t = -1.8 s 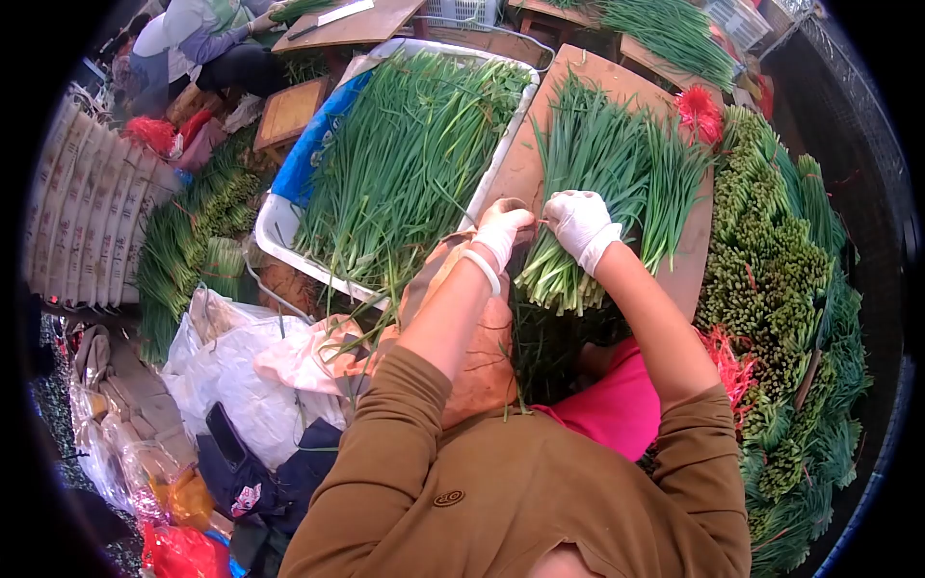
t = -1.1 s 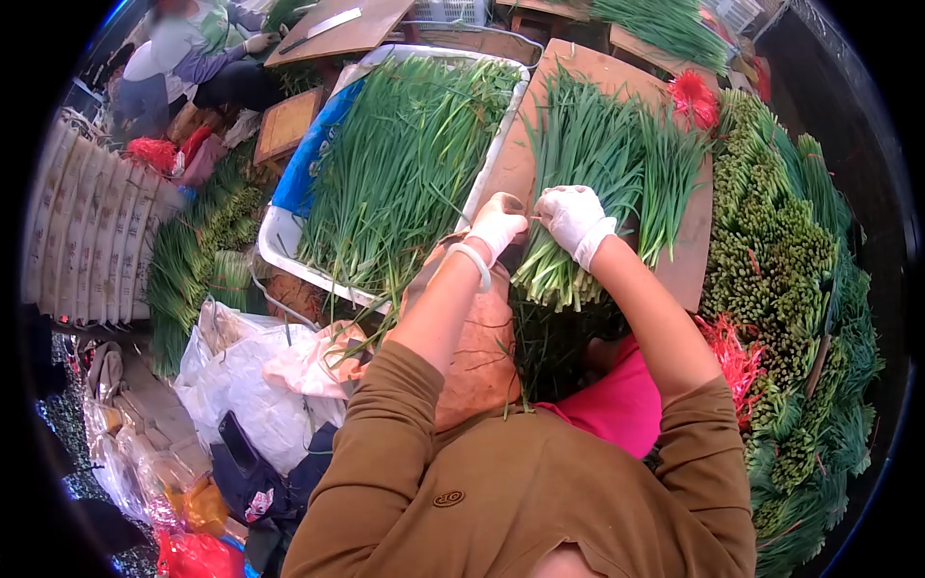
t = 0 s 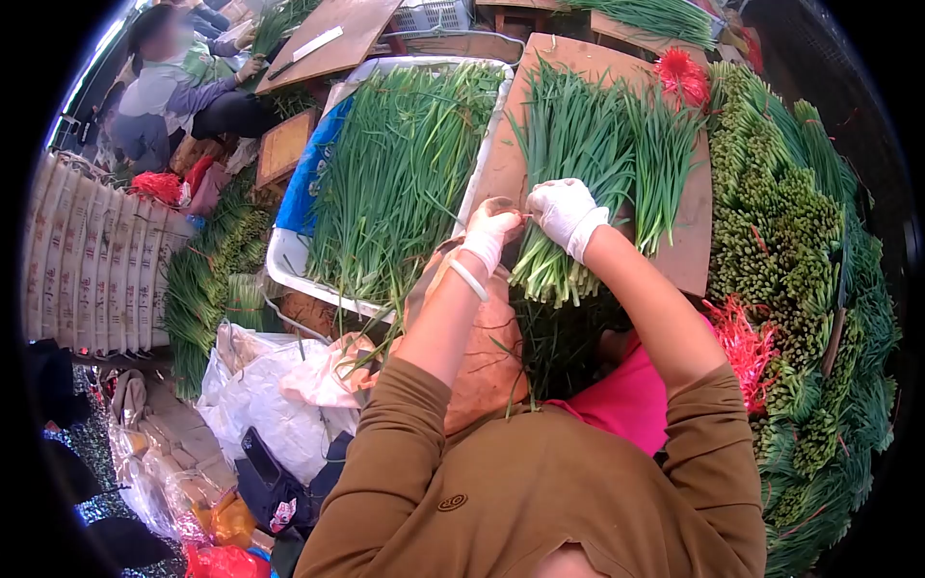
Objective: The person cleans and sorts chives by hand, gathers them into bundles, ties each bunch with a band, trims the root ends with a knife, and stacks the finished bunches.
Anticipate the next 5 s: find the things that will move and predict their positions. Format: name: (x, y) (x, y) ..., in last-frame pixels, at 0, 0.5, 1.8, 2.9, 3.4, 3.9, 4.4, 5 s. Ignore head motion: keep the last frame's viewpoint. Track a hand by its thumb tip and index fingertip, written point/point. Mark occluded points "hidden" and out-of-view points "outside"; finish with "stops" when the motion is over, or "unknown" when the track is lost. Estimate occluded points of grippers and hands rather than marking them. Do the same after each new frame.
large bundle of chives: (572, 171) (572, 171) (572, 171) (585, 175) (586, 167) (588, 161) (589, 168) (595, 188)
red tie band: (525, 215) (524, 216) (555, 217) (574, 220) (536, 207) hidden hidden (580, 231)
left hand: (518, 215)/(510, 199) (516, 220)/(513, 200) (528, 214)/(517, 195) (542, 208)/(532, 193) (523, 179)/(515, 158) (558, 207)/(551, 187) (561, 202)/(546, 176) (574, 191)/(540, 156)
right hand: (537, 212)/(538, 213) (537, 213)/(539, 213) (576, 187)/(575, 179) (606, 234)/(590, 238) (573, 254)/(570, 186) (545, 256)/(528, 192) (547, 209)/(551, 206) (603, 238)/(605, 241)

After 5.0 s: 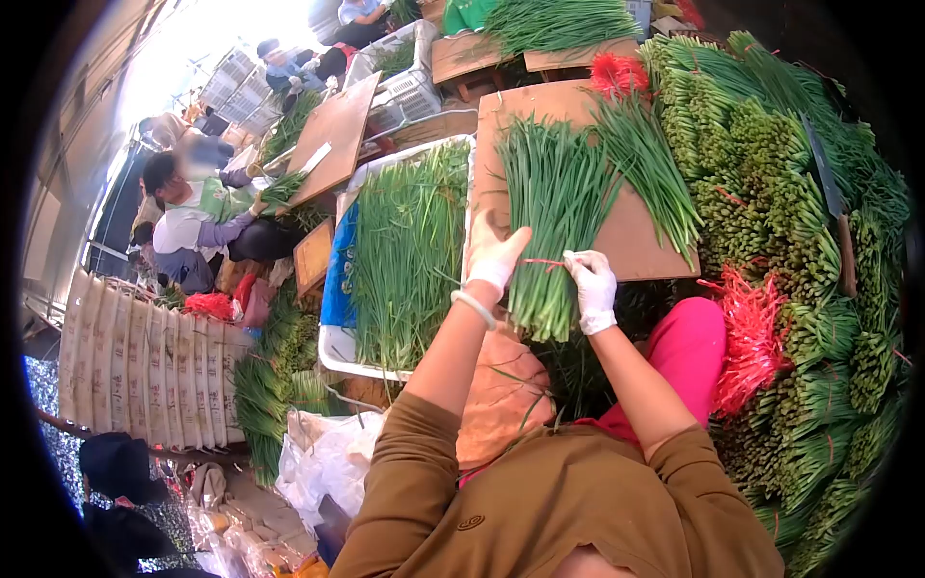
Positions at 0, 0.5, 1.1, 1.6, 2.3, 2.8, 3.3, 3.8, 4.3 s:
large bundle of chives: (552, 220) (567, 260) (495, 187) (505, 148) (497, 173) (515, 219) (484, 203) (546, 200) (548, 199)
red tie band: (545, 262) (580, 325) (541, 314) (565, 238) (535, 246) (532, 252) (495, 245) (491, 237) (498, 271)
left hand: (527, 231)/(494, 212) (567, 303)/(541, 279) (530, 274)/(503, 224) (540, 239)/(533, 208) (495, 202)/(493, 188) (518, 272)/(514, 268) (540, 319)/(549, 308) (474, 274)/(453, 229) (515, 281)/(482, 229)
right hand: (567, 260)/(570, 262) (602, 310)/(604, 304) (581, 278)/(583, 273) (572, 223)/(573, 208) (563, 219)/(567, 213) (552, 237)/(555, 237) (523, 220)/(531, 223) (508, 229)/(512, 233) (507, 277)/(515, 282)

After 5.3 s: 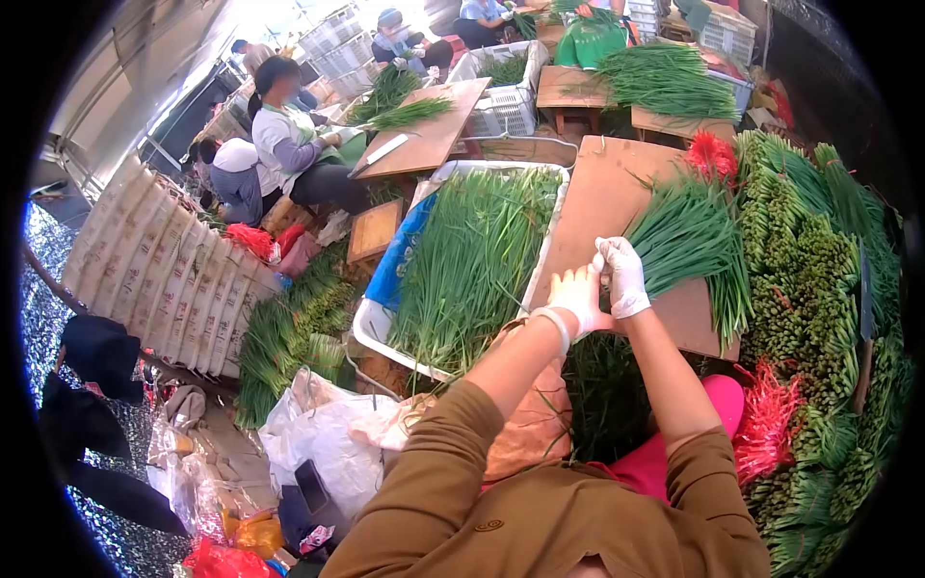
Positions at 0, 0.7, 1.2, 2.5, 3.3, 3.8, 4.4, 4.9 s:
large bundle of chives: (665, 243) (672, 276) (675, 270) (609, 291) (612, 284) (620, 275) (582, 291) (568, 296)
red tie band: hidden (627, 318) (613, 320) (656, 295) hidden hidden hidden hidden
wooden-handled knife: (866, 318) (866, 318) (866, 318) (866, 318) (866, 318) (866, 318) (870, 318) (815, 301)
left hand: (614, 324)/(591, 265) (599, 313)/(590, 266) (635, 277)/(622, 269) (349, 299)/(360, 294) (640, 332)/(666, 272) (638, 318)/(666, 263) (601, 330)/(622, 272) (620, 338)/(641, 276)
right hand: (599, 240)/(603, 249) (665, 332)/(661, 322) (663, 307)/(649, 307) (683, 147)/(672, 118) (750, 303)/(760, 286) (842, 315)/(847, 299) (869, 352)/(873, 348) (797, 363)/(805, 335)

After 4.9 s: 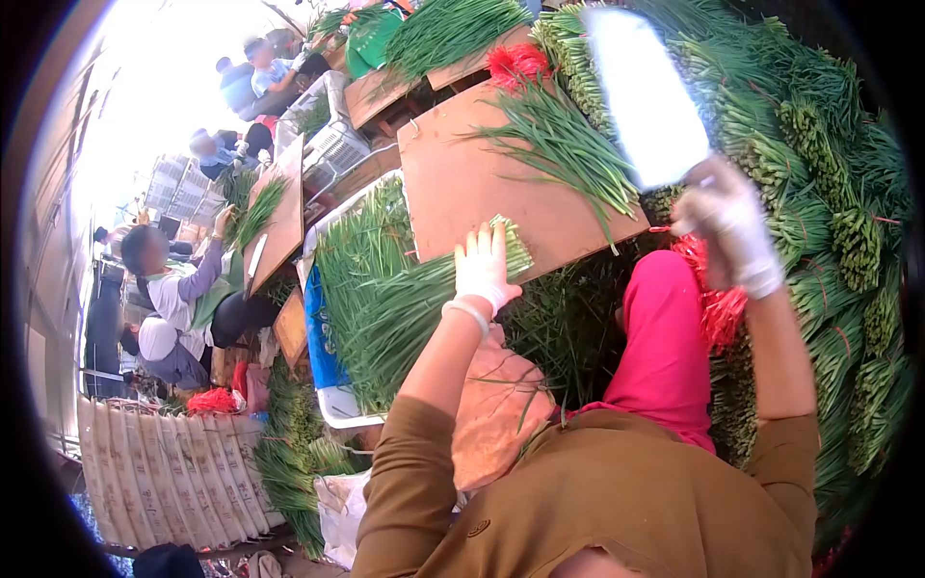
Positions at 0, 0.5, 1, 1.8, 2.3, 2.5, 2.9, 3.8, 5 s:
large bundle of chives: (422, 293) (409, 290) (409, 284) (416, 291) (411, 277) (386, 280) (327, 369) (383, 411) (424, 409)
red tie band: hidden hidden hidden hidden hidden hidden (216, 288) (319, 363) (341, 362)
wooden-handled knife: (658, 123) (523, 219) (513, 224) (686, 110) (800, 165) (807, 195) stops
left hand: (516, 285)/(495, 222) (503, 261)/(486, 213) (503, 260)/(487, 215) (495, 296)/(467, 235) (469, 275)/(453, 227) (399, 240)/(357, 197) (234, 302)/(233, 259) (334, 365)/(319, 346) (350, 378)/(349, 343)
right hand: (683, 197)/(678, 161) (562, 267)/(555, 229) (550, 263)/(554, 246) (698, 158)/(696, 118) (809, 225)/(816, 182) (761, 208)/(764, 153) (470, 295)/(436, 227) (456, 358)/(452, 340) (494, 245)/(497, 242)

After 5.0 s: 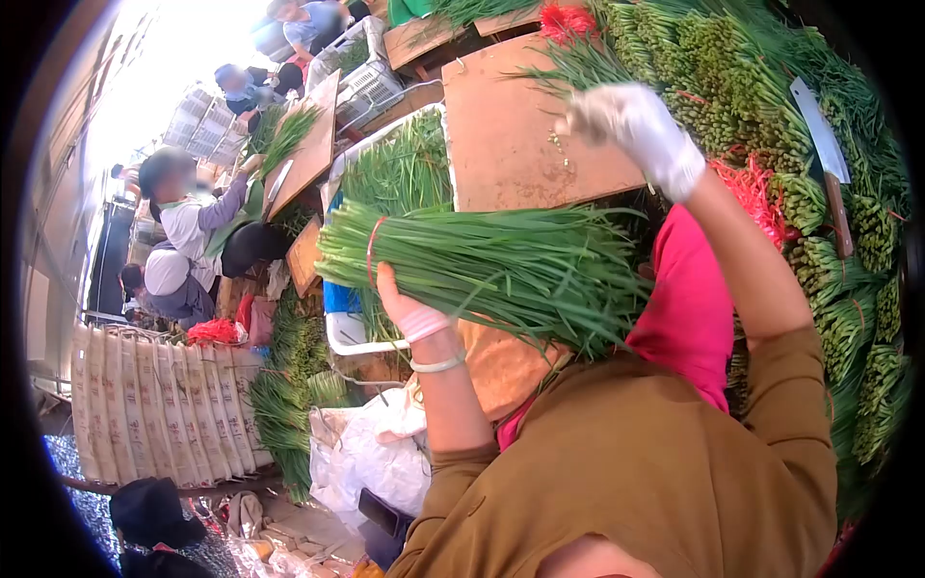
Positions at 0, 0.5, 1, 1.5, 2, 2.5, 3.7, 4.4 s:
large bundle of chives: (477, 267) (481, 263) (486, 272) (477, 287) (493, 266) (523, 263) stops
red tie band: (373, 249) (382, 250) (363, 271) (362, 283) (443, 247) (502, 258) (539, 288) (444, 224)
left hand: (382, 261)/(386, 228) (393, 259)/(391, 229) (372, 284)/(373, 255) (373, 296)/(372, 264) (449, 280)/(437, 230) (508, 280)/(484, 224) (553, 299)/(505, 235) (446, 270)/(458, 195)
right hand: (564, 118)/(562, 123) (557, 253)/(569, 250) (636, 211)/(650, 216) (639, 134)/(634, 160) (463, 177)/(440, 128) outside unknown

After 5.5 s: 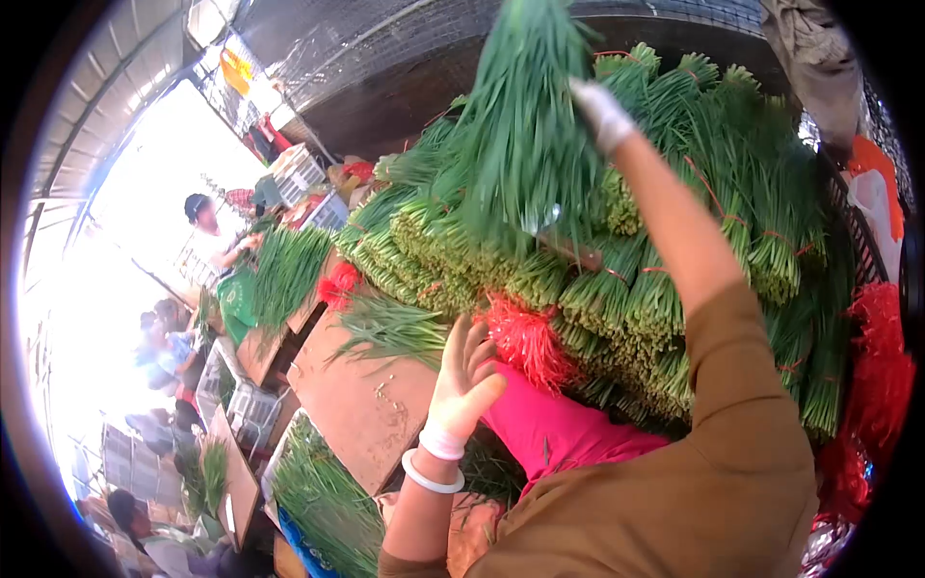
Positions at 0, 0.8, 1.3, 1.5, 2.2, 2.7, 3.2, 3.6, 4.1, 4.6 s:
handful of untrimmed chives: hidden hidden hidden hidden (353, 547) (352, 539) (350, 534) outside outside outside
left hand: (498, 381)/(460, 319) outside (378, 559)/(359, 563) (373, 560)/(357, 573) (382, 542)/(368, 565) (393, 540)/(373, 557) (388, 541)/(380, 551) outside/(362, 572) outside/(394, 574) (381, 574)/(386, 567)
right hand: (567, 84)/(563, 95) (379, 410)/(368, 410) (388, 441)/(370, 434) (399, 430)/(373, 423) (396, 431)/(371, 424) (397, 431)/(372, 425) (396, 430)/(373, 425) (369, 451)/(347, 451) (373, 567)/(369, 537) (370, 566)/(368, 558)

